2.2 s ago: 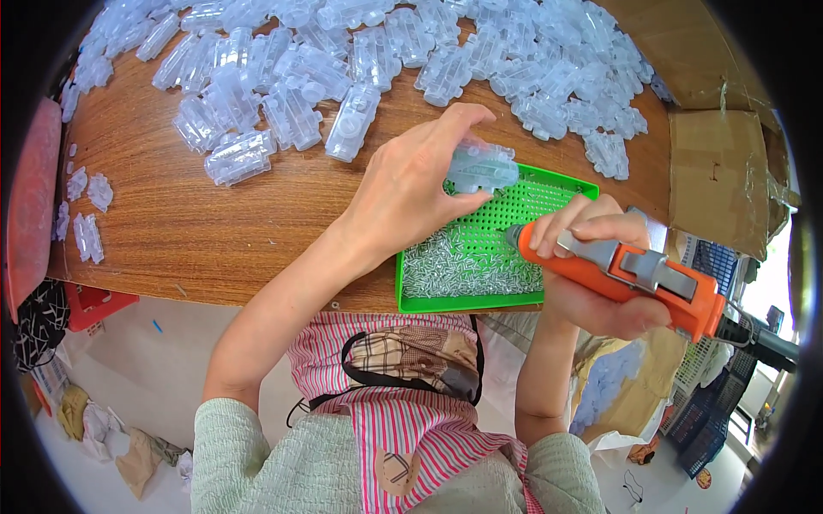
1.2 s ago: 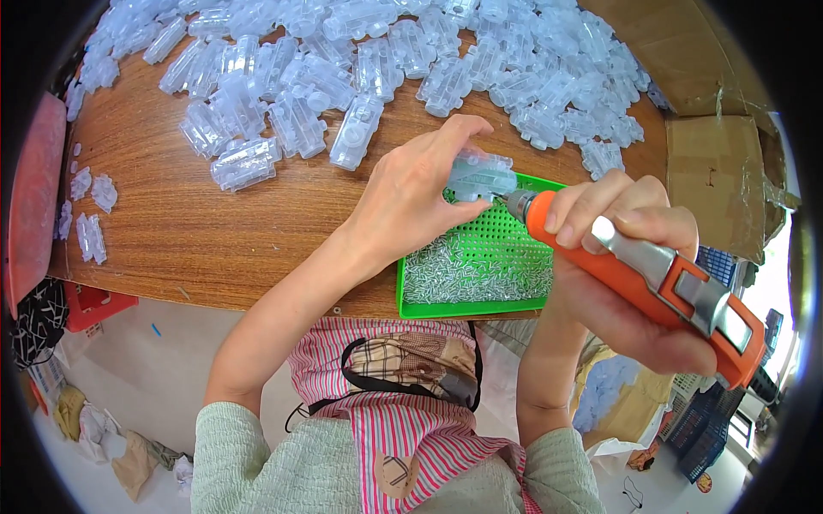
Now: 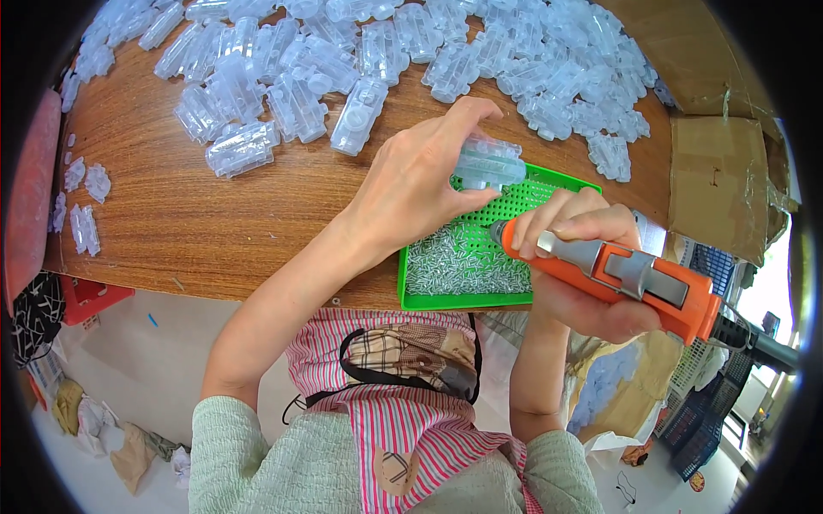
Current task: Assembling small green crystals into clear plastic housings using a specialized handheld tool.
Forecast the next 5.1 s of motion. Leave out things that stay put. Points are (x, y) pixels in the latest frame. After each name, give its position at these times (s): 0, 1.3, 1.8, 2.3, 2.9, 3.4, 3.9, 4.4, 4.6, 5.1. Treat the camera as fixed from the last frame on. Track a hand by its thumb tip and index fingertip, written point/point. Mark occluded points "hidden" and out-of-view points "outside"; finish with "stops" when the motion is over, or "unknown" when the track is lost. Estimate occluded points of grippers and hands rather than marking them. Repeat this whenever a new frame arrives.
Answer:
orange electric screwdriver: (612, 271) (667, 274) (612, 271) (661, 308) (652, 263) (645, 266) (657, 262) (624, 290) (607, 275) (644, 310)
right hand: (650, 364)/(572, 228) (706, 391)/(670, 214) (655, 356)/(569, 230) (705, 444)/(695, 273) (677, 421)/(625, 175) (682, 432)/(629, 185) (711, 410)/(670, 193) (670, 397)/(602, 247) (646, 382)/(579, 230) (690, 434)/(646, 274)

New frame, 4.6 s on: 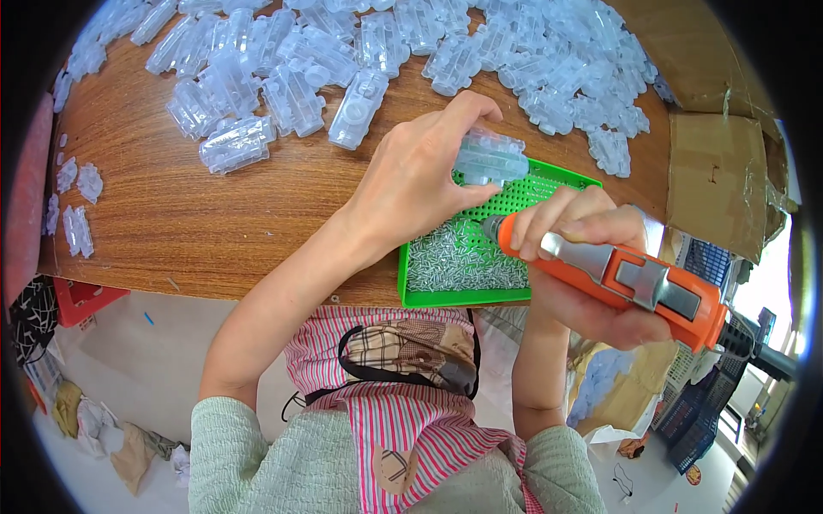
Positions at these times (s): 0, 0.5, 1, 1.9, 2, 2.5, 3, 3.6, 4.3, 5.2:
orange electric screwdriver: (613, 275) (651, 311) (668, 284) (653, 288) (639, 281) (624, 280) (673, 299) (660, 250) (627, 246) (599, 48)
clear plastic housing: (491, 158) (492, 161) (500, 184) (471, 244) (479, 176) (485, 160) (479, 160) (480, 158) (466, 161) (427, 170)
left hand: (486, 187)/(492, 115) (488, 187)/(491, 112) (495, 228)/(518, 120) (457, 281)/(482, 199) (456, 212)/(490, 124) (468, 186)/(493, 69) (478, 186)/(470, 58) (483, 187)/(479, 69) (482, 186)/(488, 97) (424, 201)/(416, 92)
right hand: (649, 381)/(587, 230) (692, 434)/(656, 278) (707, 389)/(669, 241) (697, 362)/(614, 240) (681, 341)/(598, 227) (658, 363)/(583, 245) (704, 437)/(709, 252) (700, 396)/(658, 168) (640, 354)/(523, 131) unknown

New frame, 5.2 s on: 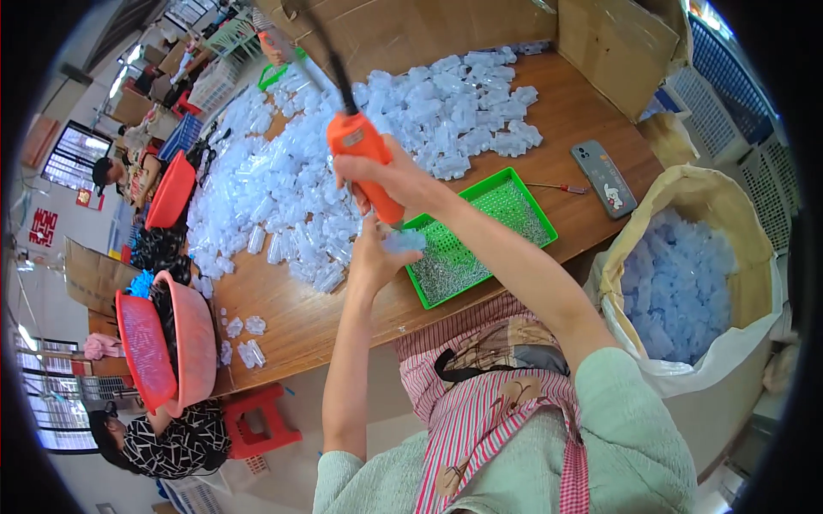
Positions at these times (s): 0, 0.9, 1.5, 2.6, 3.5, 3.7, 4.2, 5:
orange electric screwdriver: (365, 164) (339, 114) (339, 114) (339, 114) (334, 101) (361, 120) (466, 136) (455, 165)
clear plastic housing: (404, 242) (320, 318) (320, 318) (537, 245) hidden hidden hidden hidden
clear plastic housing: (365, 237) (365, 237) (365, 237) (365, 237) (365, 237) (366, 240) (383, 241) (420, 227)
left hand: (417, 256)/(381, 214) (384, 274)/(364, 250) unknown
right hand: (332, 166)/(340, 177) (441, 290)/(433, 284) (428, 276)/(426, 255) (525, 251)/(535, 231) (337, 119)/(345, 70) (355, 129)/(354, 99) (457, 141)/(455, 135) (435, 174)/(433, 183)

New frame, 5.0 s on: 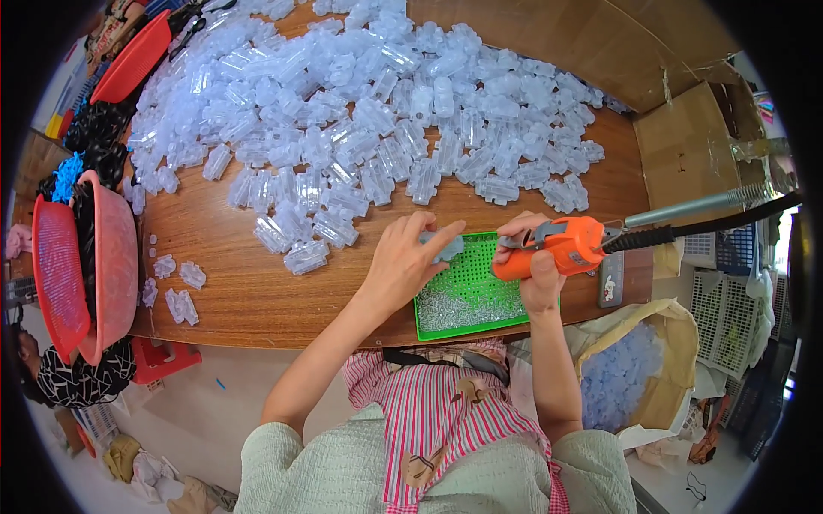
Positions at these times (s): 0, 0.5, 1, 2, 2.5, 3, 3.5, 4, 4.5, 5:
orange electric screwdriver: (550, 248) (534, 243) (531, 242) (528, 240) (538, 261) (509, 258) (566, 201) (548, 205) (564, 225) (533, 228)
clear plastic housing: (444, 247) (441, 246) (442, 245) (442, 243) (440, 245) (436, 247) (381, 266) (341, 290) stops
clear plastic housing: (347, 199) (347, 199) (347, 199) (347, 199) (347, 199) (347, 199) (347, 199) (350, 206) (361, 234) (447, 242)
left hand: (440, 265)/(458, 223) (436, 263)/(440, 227) (437, 262)/(440, 224) (437, 260)/(440, 223) (437, 261)/(439, 222) (437, 260)/(440, 220) (385, 282)/(370, 242) (354, 221)/(341, 182) (381, 254)/(353, 188) (431, 253)/(469, 197)
right hand: (537, 259)/(502, 231) (527, 253)/(492, 220) (523, 251)/(488, 221) (517, 255)/(486, 218) (555, 315)/(485, 232) (475, 302)/(447, 230) (572, 191)/(524, 178) (553, 216)/(516, 179) (589, 246)/(523, 198) (554, 256)/(490, 208)

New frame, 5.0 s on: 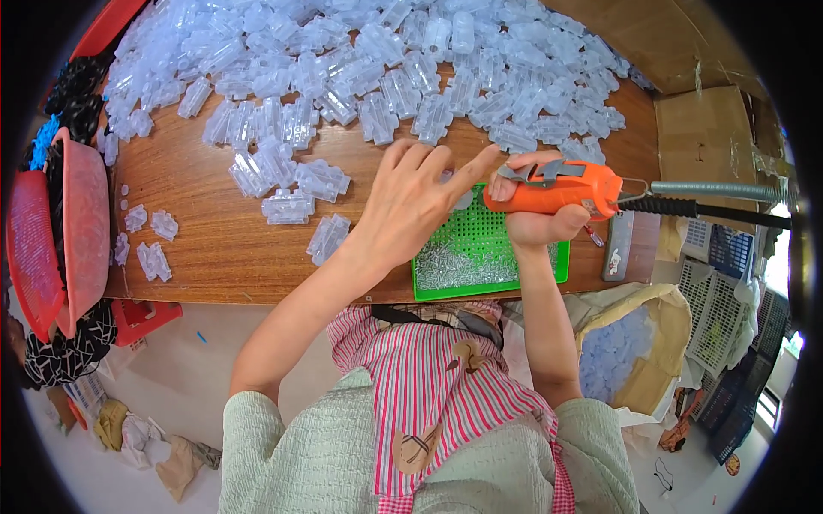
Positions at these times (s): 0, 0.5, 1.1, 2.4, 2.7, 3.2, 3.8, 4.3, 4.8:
orange electric screwdriver: (554, 189) (551, 189) (562, 216) (566, 197) (553, 190) (570, 226) (517, 223) (603, 194) (546, 201)
clear plastic housing: (457, 193) (459, 191) (440, 194) (453, 210) (449, 195) (441, 195) (430, 196) (363, 221) (366, 258)
left hand: (434, 204)/(486, 145) (438, 209)/(467, 131) (443, 212)/(425, 127) (443, 233)/(462, 183) (440, 216)/(456, 151) (445, 214)/(435, 150) (446, 210)/(441, 153) (378, 240)/(370, 197) (324, 177)/(324, 156)
right hand: (587, 225)/(509, 160) (583, 226)/(508, 161) (618, 317)/(515, 177) (605, 237)/(526, 162) (585, 223)/(512, 162) (637, 326)/(530, 176) (469, 213)/(455, 183) (680, 268)/(579, 149) (585, 244)/(501, 168)

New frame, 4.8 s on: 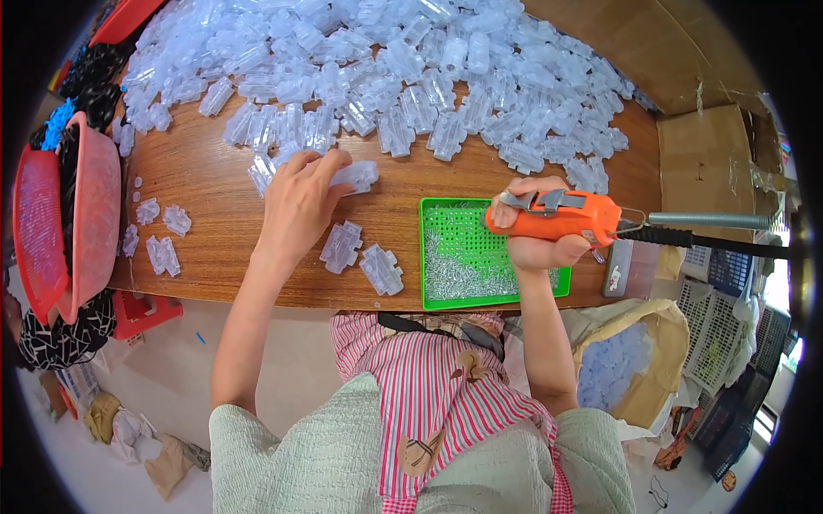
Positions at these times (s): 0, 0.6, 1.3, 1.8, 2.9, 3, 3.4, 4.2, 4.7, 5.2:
orange electric screwdriver: (554, 216) (546, 208) (575, 227) (564, 211) (605, 232) (589, 220) (550, 190) (615, 248) (558, 228) (529, 231)
clear plastic housing: (354, 176) (440, 193) (440, 195) (440, 194) (464, 268) (459, 260) (461, 251) (459, 209) (454, 209) (452, 209)
left hand: (342, 184)/(344, 164) (438, 171)/(434, 170) (438, 172)/(437, 172) (436, 172)/(434, 174) (453, 253)/(472, 239) (447, 253)/(464, 243) (460, 268)/(465, 224) (459, 223)/(451, 148) (463, 224)/(443, 144) (462, 224)/(454, 158)
right hand: (589, 255)/(512, 184) (581, 246)/(508, 181) (625, 321)/(533, 186) (624, 286)/(512, 164) (648, 282)/(565, 194) (623, 258)/(549, 188) (573, 218)/(503, 166) (668, 338)/(601, 203) (610, 315)/(514, 182) (565, 319)/(478, 188)

